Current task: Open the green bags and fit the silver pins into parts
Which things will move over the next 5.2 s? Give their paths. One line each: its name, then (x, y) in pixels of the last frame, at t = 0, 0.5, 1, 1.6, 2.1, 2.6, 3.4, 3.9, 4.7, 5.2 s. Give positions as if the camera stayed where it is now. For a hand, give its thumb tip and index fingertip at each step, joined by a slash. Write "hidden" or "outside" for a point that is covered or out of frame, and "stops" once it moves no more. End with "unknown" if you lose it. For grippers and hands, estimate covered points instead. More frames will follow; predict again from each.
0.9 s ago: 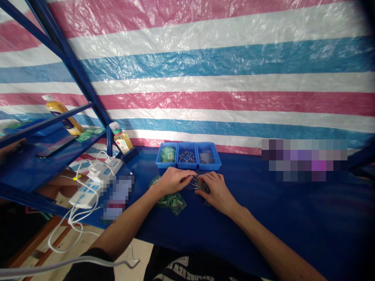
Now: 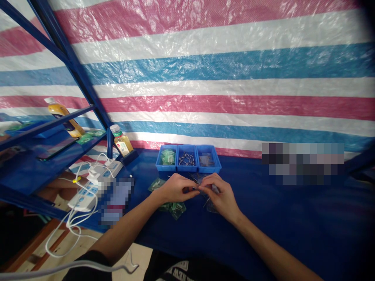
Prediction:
left hand: (199, 195)/(196, 193) (196, 186)/(196, 185) (196, 188)/(196, 186) (196, 188)/(196, 185) (195, 190)/(196, 186) stops

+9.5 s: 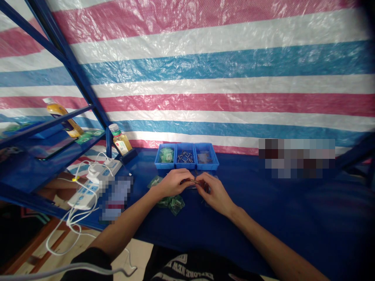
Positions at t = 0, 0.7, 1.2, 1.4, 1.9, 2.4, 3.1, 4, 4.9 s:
small clear plastic bag: (195, 180) (196, 180) (198, 174) (203, 158) hidden hidden hidden hidden hidden
left hand: (195, 184)/(195, 185) (196, 185)/(189, 186) (190, 173)/(184, 183) (192, 175)/(187, 183) (188, 184)/(189, 182) (189, 183)/(186, 183) (191, 181)/(191, 181) (193, 183)/(193, 185) (193, 184)/(192, 186)
right hand: (197, 185)/(196, 187) (198, 182)/(198, 184) (206, 175)/(202, 174) (208, 174)/(206, 160) (204, 178)/(201, 177) (201, 183)/(196, 184) (198, 183)/(196, 184) stops

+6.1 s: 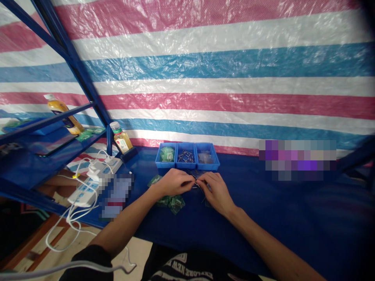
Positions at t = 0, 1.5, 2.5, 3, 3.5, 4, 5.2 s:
silver pin: (196, 180) (197, 180) (197, 180) (197, 178) (198, 177) (185, 163) hidden
left hand: (194, 183)/(191, 186) (192, 182)/(190, 185) (192, 181)/(191, 184) (192, 181)/(191, 183) (192, 179)/(191, 181) (183, 165)/(184, 165) (194, 183)/(193, 181)
right hand: (198, 182)/(198, 185) (199, 181)/(199, 184) (201, 180)/(198, 183) (201, 179)/(200, 182) (205, 176)/(206, 185) (205, 176)/(206, 186) (198, 182)/(197, 185)

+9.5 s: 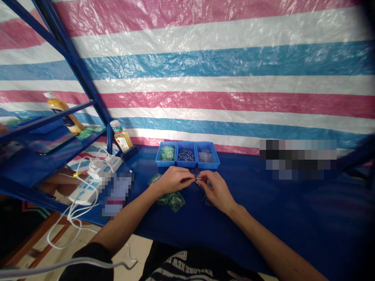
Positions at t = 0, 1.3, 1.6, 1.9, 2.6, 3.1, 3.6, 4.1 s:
silver pin: (198, 180) (199, 179) (197, 179) (197, 179) (198, 179) (198, 175) (186, 161) hidden
left hand: (194, 181)/(195, 181) (194, 181)/(194, 181) (194, 181)/(195, 181) (194, 181)/(194, 181) (194, 181)/(195, 181) (194, 177)/(193, 178) (185, 161)/(185, 164) (187, 171)/(187, 172)
right hand: (200, 180)/(199, 181) (199, 183)/(198, 178) (201, 180)/(199, 182) (201, 178)/(201, 183) (201, 178)/(200, 182) (205, 174)/(206, 183) (203, 176)/(205, 186) (200, 178)/(203, 186)

